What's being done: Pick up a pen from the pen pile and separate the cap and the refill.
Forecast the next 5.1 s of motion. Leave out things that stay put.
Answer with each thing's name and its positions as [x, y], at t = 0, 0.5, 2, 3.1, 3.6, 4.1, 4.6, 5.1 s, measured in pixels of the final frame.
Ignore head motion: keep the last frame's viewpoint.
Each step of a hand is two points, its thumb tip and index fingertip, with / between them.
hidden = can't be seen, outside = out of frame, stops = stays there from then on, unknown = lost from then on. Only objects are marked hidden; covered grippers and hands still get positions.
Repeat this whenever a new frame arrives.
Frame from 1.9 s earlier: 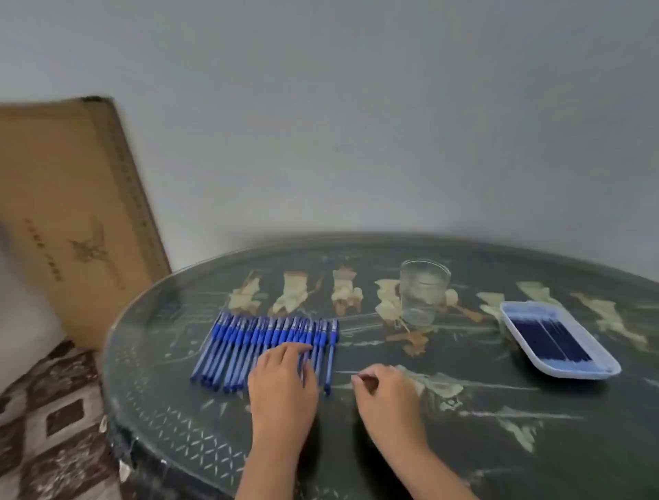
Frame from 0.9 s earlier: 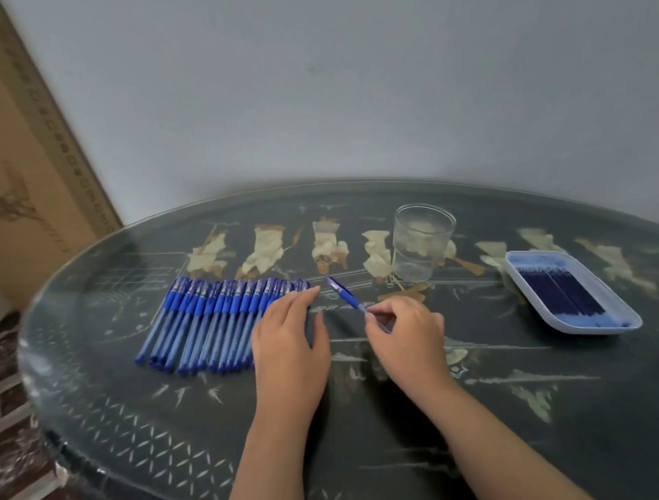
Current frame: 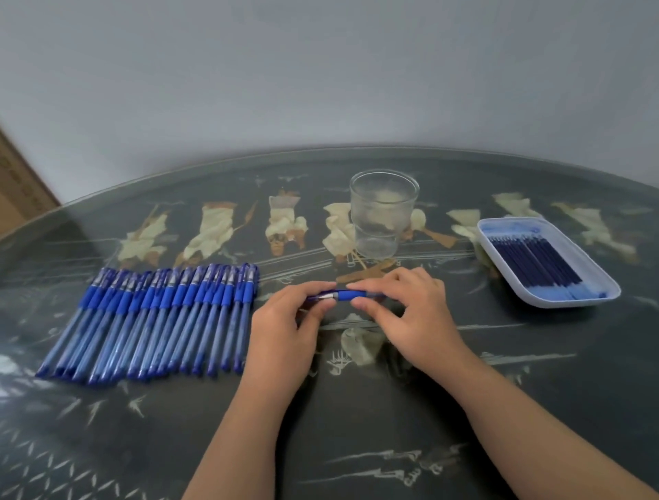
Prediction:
blue pen with rubber grip: [366, 295] [366, 299] [378, 299] [379, 296] [376, 294] [376, 296] [376, 294] [383, 292]
clear pen cap with blue clip: [323, 296] [324, 304] [340, 313] [361, 324] stops
small silver pen tip cone: hidden [335, 298] [347, 298] [342, 292] [339, 292] [342, 294] [342, 290] [326, 288]
left hand: [328, 306]/[335, 285] [329, 302]/[336, 302] [347, 308]/[350, 292] [354, 301]/[345, 288] [349, 306]/[336, 278] [337, 288]/[334, 304] [339, 296]/[337, 292] [324, 287]/[322, 284]
right hand: [354, 300]/[346, 282] [358, 296]/[346, 284] [368, 296]/[361, 290] [363, 292]/[356, 272] [364, 292]/[353, 288] [363, 295]/[351, 285] [364, 293]/[353, 283] [368, 290]/[357, 280]

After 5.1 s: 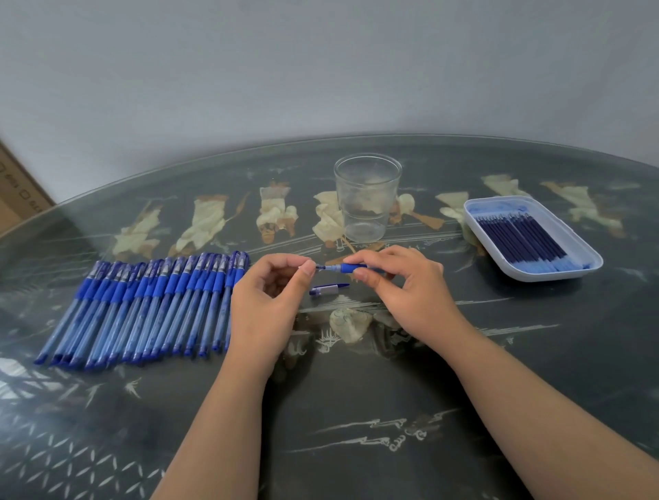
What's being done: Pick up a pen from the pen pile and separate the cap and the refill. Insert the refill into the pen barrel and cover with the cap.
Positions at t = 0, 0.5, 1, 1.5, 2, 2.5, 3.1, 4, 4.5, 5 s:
blue pen with rubber grip: [366, 269] [374, 259] [377, 257] [360, 247] [351, 265] [345, 271] [315, 254] stops
pale blue pen refill: [323, 268] [329, 252] [331, 248] [341, 229] [364, 217] [386, 210] [463, 150] [472, 261] [480, 271] [471, 254]
left hand: [309, 268]/[307, 264] [305, 289]/[309, 282] [314, 307]/[316, 293] [359, 289]/[334, 267] [347, 291]/[345, 273] [341, 294]/[343, 276] [319, 271]/[312, 256] [320, 276]/[311, 259] stops
right hand: [354, 270]/[341, 259] [361, 259]/[351, 248] [366, 255]/[355, 241] [356, 256]/[353, 242] [356, 241]/[352, 229] [396, 203]/[384, 197] [468, 131]/[464, 109] [460, 230]/[447, 210] [472, 224]/[450, 209] [532, 202]/[506, 188]

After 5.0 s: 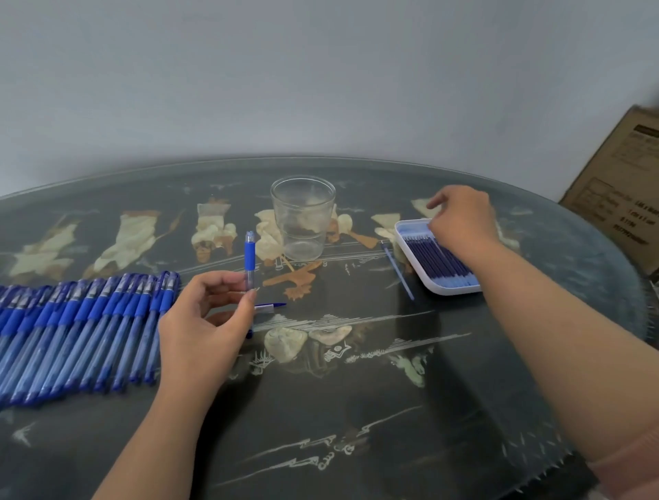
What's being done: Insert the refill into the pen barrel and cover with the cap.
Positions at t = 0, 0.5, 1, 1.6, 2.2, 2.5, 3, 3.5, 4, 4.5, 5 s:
blue pen with rubber grip: [250, 278] [249, 278] [248, 278] [256, 280] [275, 291] [276, 292] [279, 294] [251, 276] [223, 269] [255, 284] [254, 286]
small silver pen tip cone: hidden hidden hidden hidden hidden hidden hidden hidden hidden [299, 237] [285, 255]
dark blue ink refill: hidden hidden hidden [407, 205] [346, 210] [346, 214] [344, 211] [260, 232] [225, 222] [288, 251] hidden
left hand: [255, 299]/[245, 281] [254, 299]/[244, 281] [254, 300]/[244, 280] [258, 303]/[252, 285] [268, 315]/[274, 294] [269, 315]/[276, 293] [272, 317]/[277, 292] [247, 297]/[249, 278] [225, 289]/[222, 270] [244, 300]/[255, 283] [244, 301]/[256, 283]
right hand: [448, 225]/[427, 212] [430, 261]/[420, 265] [437, 264]/[434, 267] [407, 219]/[398, 213] [334, 222]/[333, 211] [336, 225]/[335, 213] [331, 230]/[331, 219] [285, 272]/[276, 257] [245, 325]/[248, 316] [306, 240]/[304, 232] [289, 254]/[289, 251]

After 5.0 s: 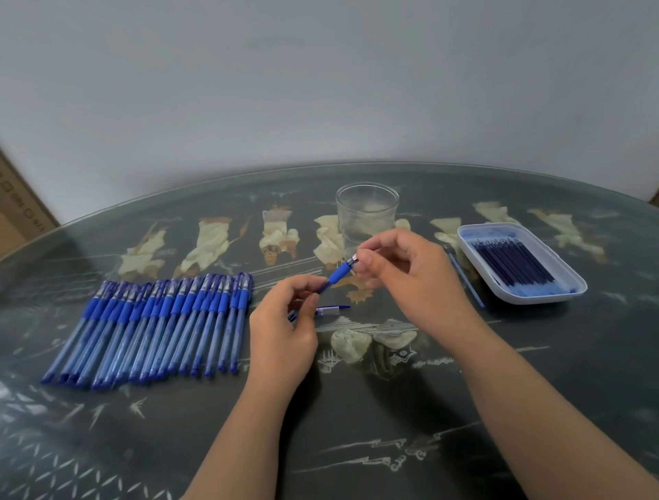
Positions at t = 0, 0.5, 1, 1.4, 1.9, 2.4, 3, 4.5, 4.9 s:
blue pen with rubber grip: [324, 288] [327, 288] [328, 288] [327, 289] [328, 289] [328, 289] [311, 276] [398, 177] [392, 192]
clear pen cap with blue clip: [331, 309] [331, 309] [331, 309] [331, 309] [331, 309] [331, 309] [350, 268] [435, 130] [414, 144]
small silver pen tip cone: [355, 259] [359, 256] [361, 253] [358, 257] [363, 256] [361, 255] [319, 231] hidden hidden
left hand: [314, 302]/[327, 285] [317, 302]/[329, 287] [317, 303]/[330, 287] [316, 302]/[329, 287] [317, 303]/[328, 288] [316, 304]/[330, 289] [306, 294]/[311, 277] [317, 297]/[317, 273] [316, 296]/[318, 275]
right hand: [359, 258]/[360, 255] [353, 258]/[355, 246] [352, 258]/[361, 255] [357, 256]/[350, 243] [347, 257]/[360, 263] [349, 261]/[355, 266] [353, 284]/[345, 246] [417, 153]/[427, 105] [402, 163]/[415, 136]

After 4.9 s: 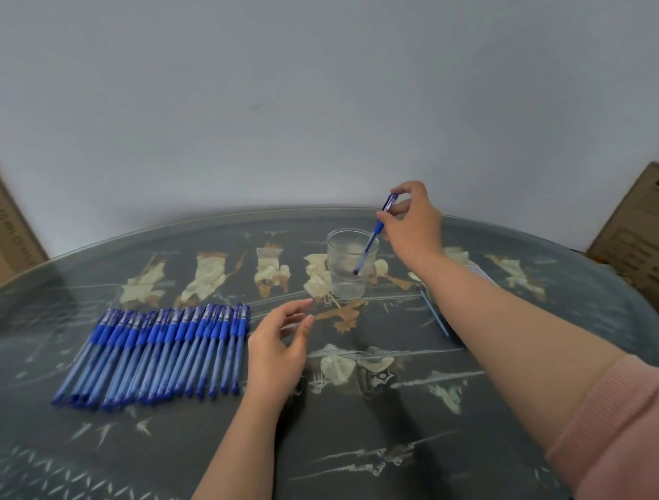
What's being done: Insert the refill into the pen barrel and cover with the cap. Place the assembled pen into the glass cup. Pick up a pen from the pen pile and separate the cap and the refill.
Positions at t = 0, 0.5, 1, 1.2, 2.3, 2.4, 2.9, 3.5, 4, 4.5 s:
blue pen with rubber grip: [373, 238] [359, 262] [351, 256] stops
clear pen cap with blue clip: [390, 202] [379, 232] [362, 226] stops
blue pen with rubber grip: [230, 349] [230, 349] [230, 349] [230, 349] [268, 325] [278, 327] [338, 318] [345, 312] [352, 316] [355, 315]
clear pen cap with blue clip: [236, 312] [236, 312] [236, 312] [236, 312] [256, 299] [261, 301] [312, 300] [311, 308] [315, 314] [315, 313]
left hand: [309, 324]/[311, 306] [307, 320]/[311, 305] [197, 317]/[202, 307] [185, 325]/[192, 315] [196, 332]/[198, 320] [216, 337]/[214, 321] [309, 328]/[306, 298] [316, 318]/[314, 303] [321, 320]/[325, 308] [318, 314]/[323, 311]
right hand: [381, 216]/[391, 197] [371, 241]/[377, 228] [302, 311]/[303, 301] [248, 328]/[254, 318] [270, 324]/[266, 303] [279, 328]/[270, 307] [330, 329]/[325, 306] [331, 320]/[326, 302] [337, 324]/[330, 307] [338, 320]/[331, 313]

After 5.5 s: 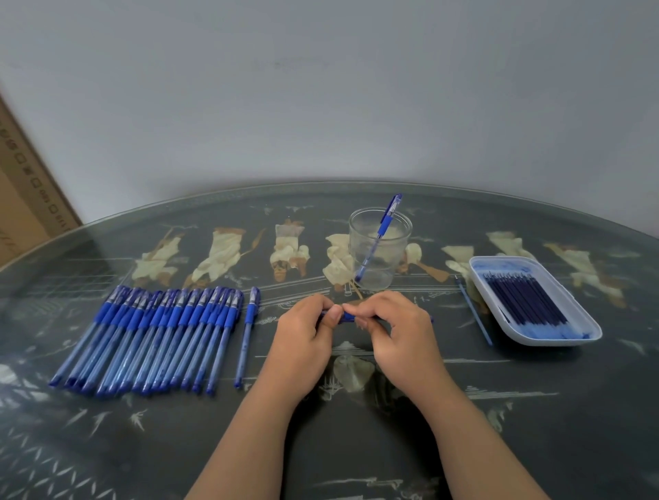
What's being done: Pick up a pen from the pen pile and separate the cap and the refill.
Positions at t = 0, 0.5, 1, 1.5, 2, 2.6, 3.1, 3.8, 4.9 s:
blue pen with rubber grip: [369, 319] [367, 321] [367, 320] [370, 319] [367, 321] [391, 313] [387, 315] [368, 312] [370, 312]
clear pen cap with blue clip: [325, 315] [325, 316] [325, 317] hidden hidden [340, 321] [348, 325] [350, 331] [350, 331]
left hand: [337, 310]/[343, 324] [333, 306]/[331, 338] [338, 311]/[345, 325] [332, 303]/[332, 339] [337, 310]/[341, 331] [326, 303]/[332, 332] [354, 330]/[352, 320] [339, 307]/[340, 311] [339, 312]/[338, 308]
right hand: [360, 320]/[346, 310] [361, 320]/[343, 313] [363, 323]/[349, 310] [365, 320]/[346, 309] [361, 324]/[341, 311] [383, 319]/[368, 302] [377, 323]/[362, 306] [361, 318]/[351, 303] [361, 317]/[350, 300]

